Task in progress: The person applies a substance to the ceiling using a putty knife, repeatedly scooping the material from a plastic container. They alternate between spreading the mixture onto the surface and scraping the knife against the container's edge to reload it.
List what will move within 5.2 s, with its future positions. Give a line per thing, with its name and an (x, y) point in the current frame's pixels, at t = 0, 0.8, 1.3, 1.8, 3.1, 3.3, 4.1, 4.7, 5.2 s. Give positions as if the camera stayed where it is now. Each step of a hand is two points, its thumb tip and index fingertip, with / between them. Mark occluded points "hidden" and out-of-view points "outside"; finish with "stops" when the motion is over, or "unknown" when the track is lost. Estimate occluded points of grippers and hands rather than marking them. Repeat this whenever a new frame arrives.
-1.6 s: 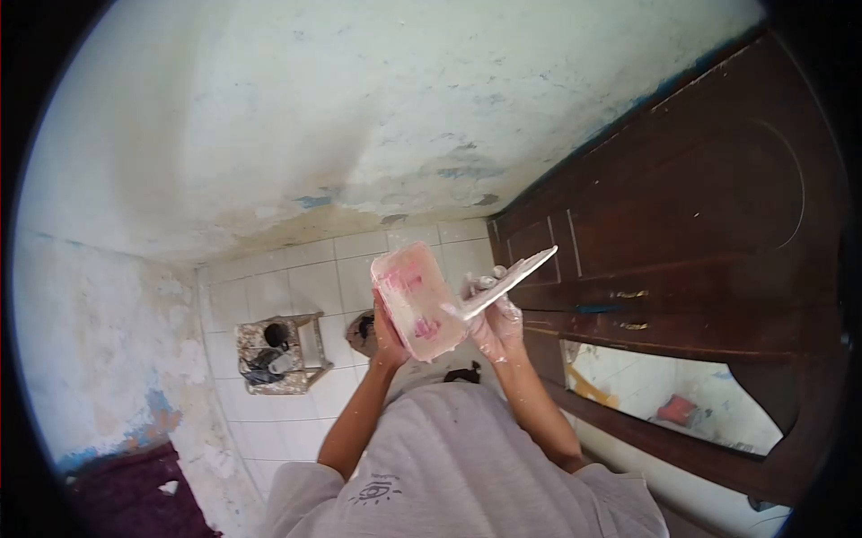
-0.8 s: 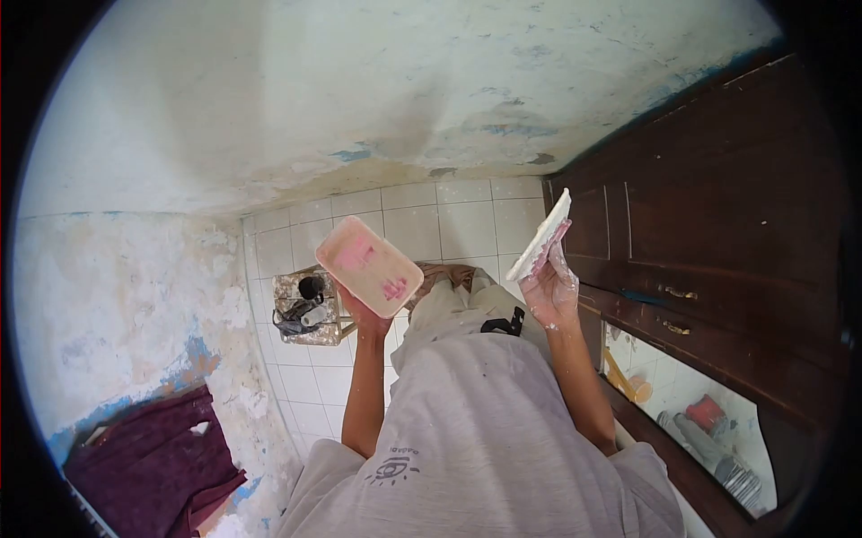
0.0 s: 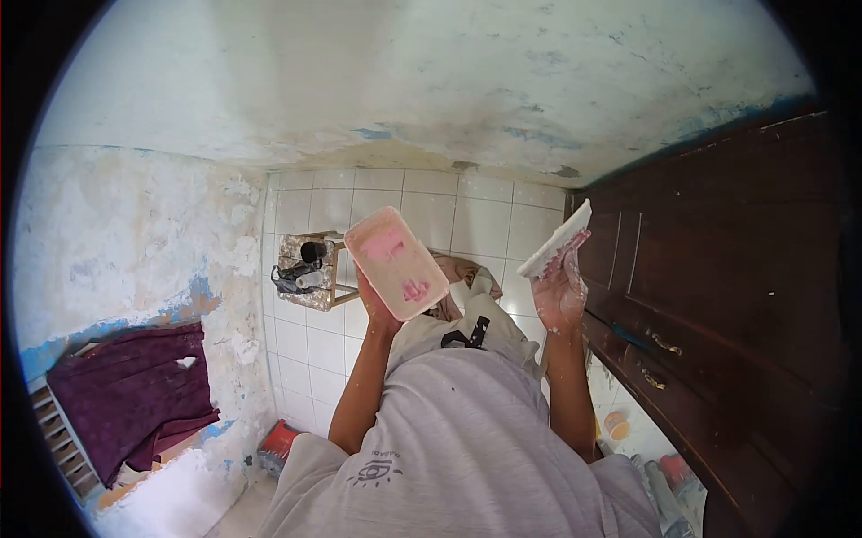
pink plastic container: (396, 264) (374, 247) (340, 255) (340, 281) (351, 277) (353, 277) (358, 277) stops
red plaster-coated putty knife: (556, 241) (503, 245) (389, 207) (403, 118) (420, 126) (451, 138) (431, 155) (466, 147) (431, 133)
left hand: (362, 262)/(389, 242) (337, 244)/(370, 232) (313, 252)/(338, 244) (318, 279)/(337, 272) (329, 274)/(348, 267) (330, 274)/(349, 267) unknown
right hand: (571, 260)/(568, 238) (517, 267)/(522, 247) (398, 214)/(400, 205) (413, 116)/(407, 115) (433, 132)/(430, 130) (456, 148)/(452, 144) (437, 153)/(434, 150) (469, 157)/(467, 153) (446, 138)/(442, 137)

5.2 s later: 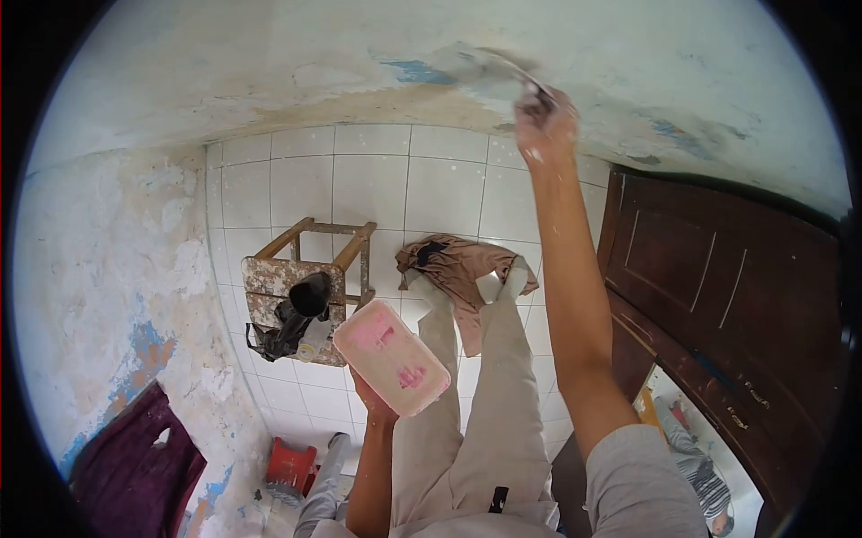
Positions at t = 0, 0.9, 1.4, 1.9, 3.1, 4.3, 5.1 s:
pink plastic container: (391, 356) (392, 355) (392, 354) (392, 353) (499, 380) (729, 444) (729, 466)
red plaster-coated putty knife: (516, 73) (566, 113) (507, 70) (455, 133) (686, 473) (759, 484) (760, 493)
right hand: (549, 90)/(542, 85) (585, 124)/(572, 115) (538, 71)/(520, 68) (465, 118)/(456, 119) (690, 495)/(705, 475) (752, 487)/(778, 463) (757, 491)/(780, 471)

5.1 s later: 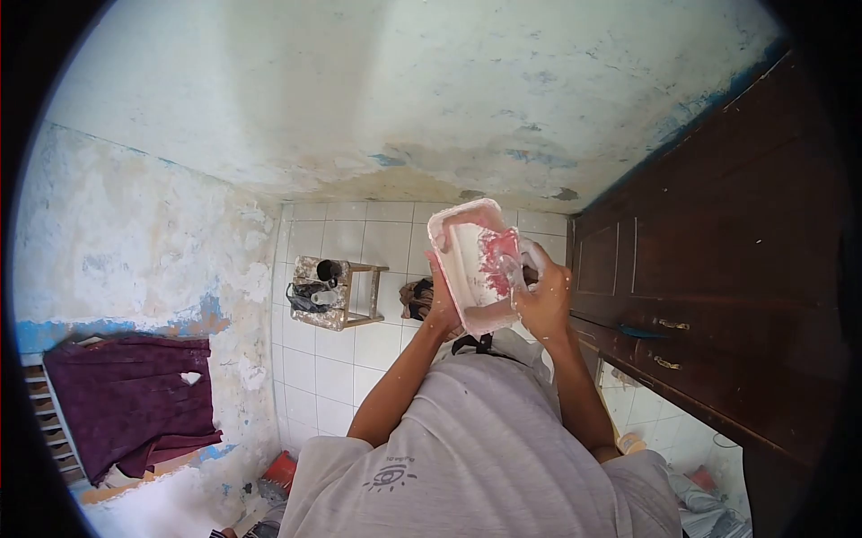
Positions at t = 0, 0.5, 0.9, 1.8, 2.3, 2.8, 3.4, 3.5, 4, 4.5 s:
pink plastic container: (471, 266) (471, 269) (463, 274) (383, 279) (329, 295) (315, 312) (307, 316) (308, 316) (316, 318) (317, 316)
red plaster-coated putty knife: (488, 261) (482, 268) (500, 262) (391, 278) (320, 305) (290, 320) (287, 329) (288, 329) (310, 343) (331, 324)
left hand: (424, 250)/(481, 240) (424, 254)/(471, 243) (420, 258)/(467, 249) (337, 278)/(382, 253) (289, 292)/(326, 269) (280, 300)/(318, 282) (276, 303)/(312, 289) (276, 304)/(311, 290) (291, 313)/(320, 303) (292, 312)/(314, 301)
right hand: (512, 281)/(511, 243) (501, 265)/(500, 246) (523, 255)/(521, 248) (415, 305)/(414, 295) (335, 324)/(329, 304) (302, 336)/(296, 315) (292, 331)/(301, 323) (292, 331)/(299, 327) (323, 342)/(323, 343) (336, 324)/(343, 314)

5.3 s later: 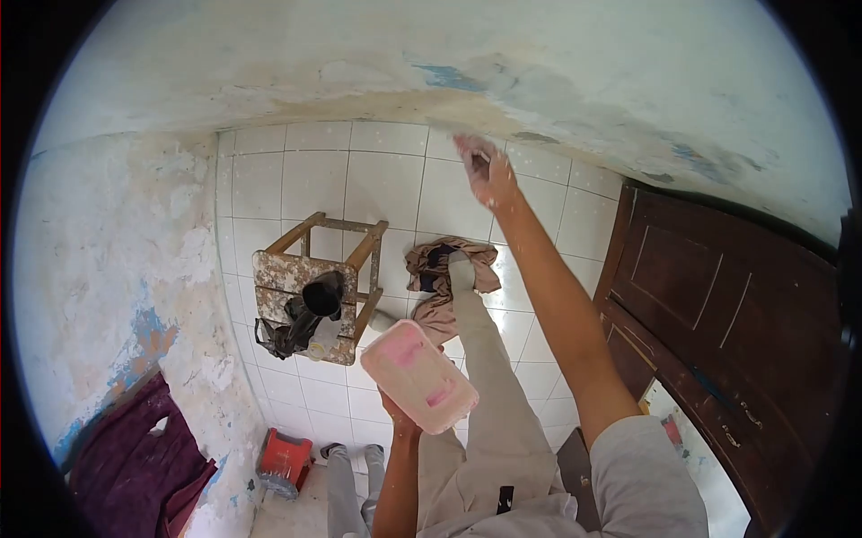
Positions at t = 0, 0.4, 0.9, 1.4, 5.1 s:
pink plastic container: (419, 377) (393, 379) hidden hidden hidden
red plaster-coated putty knife: (471, 147) (543, 85) (484, 73) (471, 81) (436, 128)
left hand: (377, 377)/(412, 347) (354, 379)/(396, 345) unknown
right hand: (479, 140)/(471, 138) (560, 108)/(553, 104) (508, 82)/(499, 79) (494, 92)/(486, 84) (461, 121)/(449, 119)

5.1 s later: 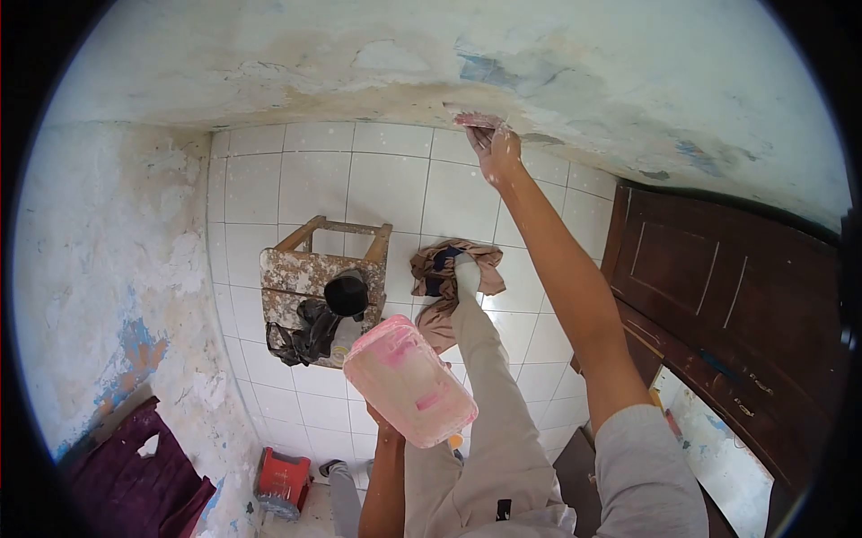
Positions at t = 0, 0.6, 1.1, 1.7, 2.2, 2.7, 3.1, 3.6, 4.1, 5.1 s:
pink plastic container: hidden hidden (414, 387) (410, 388) (402, 386) (368, 424) outside outside outside outside
red plaster-coated putty knife: (474, 118) (445, 113) (440, 64) (499, 69) (474, 97) (495, 297) outside outside outside outside
right hand: (499, 112)/(487, 110) (458, 115)/(445, 109) (437, 86)/(439, 78) (530, 76)/(517, 74) (486, 94)/(475, 90) (554, 370)/(543, 324) outside unknown

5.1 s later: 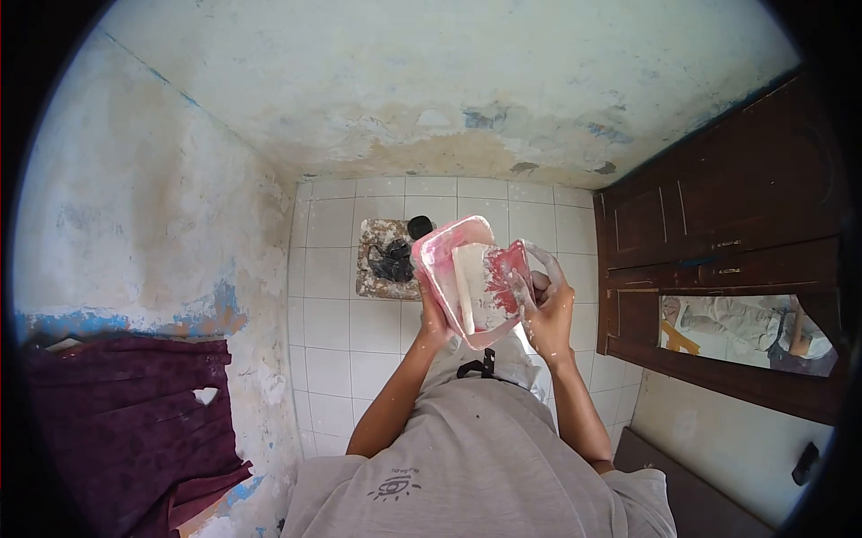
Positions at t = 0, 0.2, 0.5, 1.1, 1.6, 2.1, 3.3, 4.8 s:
pink plastic container: (462, 280) (459, 282) (450, 277) (431, 270) (404, 230) (421, 257) (401, 239) (407, 238)
red plaster-coated putty knife: (492, 282) (485, 271) (499, 275) (523, 254) (481, 185) (473, 143) (488, 115) (481, 134)
left hand: (411, 275)/(450, 256) (407, 272)/(450, 256) (401, 266)/(449, 253) (387, 262)/(419, 250) (377, 224)/(401, 217) (405, 248)/(426, 253) (388, 233)/(411, 233) (392, 233)/(411, 232)
right hand: (516, 279)/(525, 253) (515, 270)/(523, 243) (515, 267)/(512, 246) (526, 256)/(504, 240) (495, 191)/(489, 185) (480, 141)/(473, 140) (495, 119)/(492, 118) (489, 134)/(483, 133)

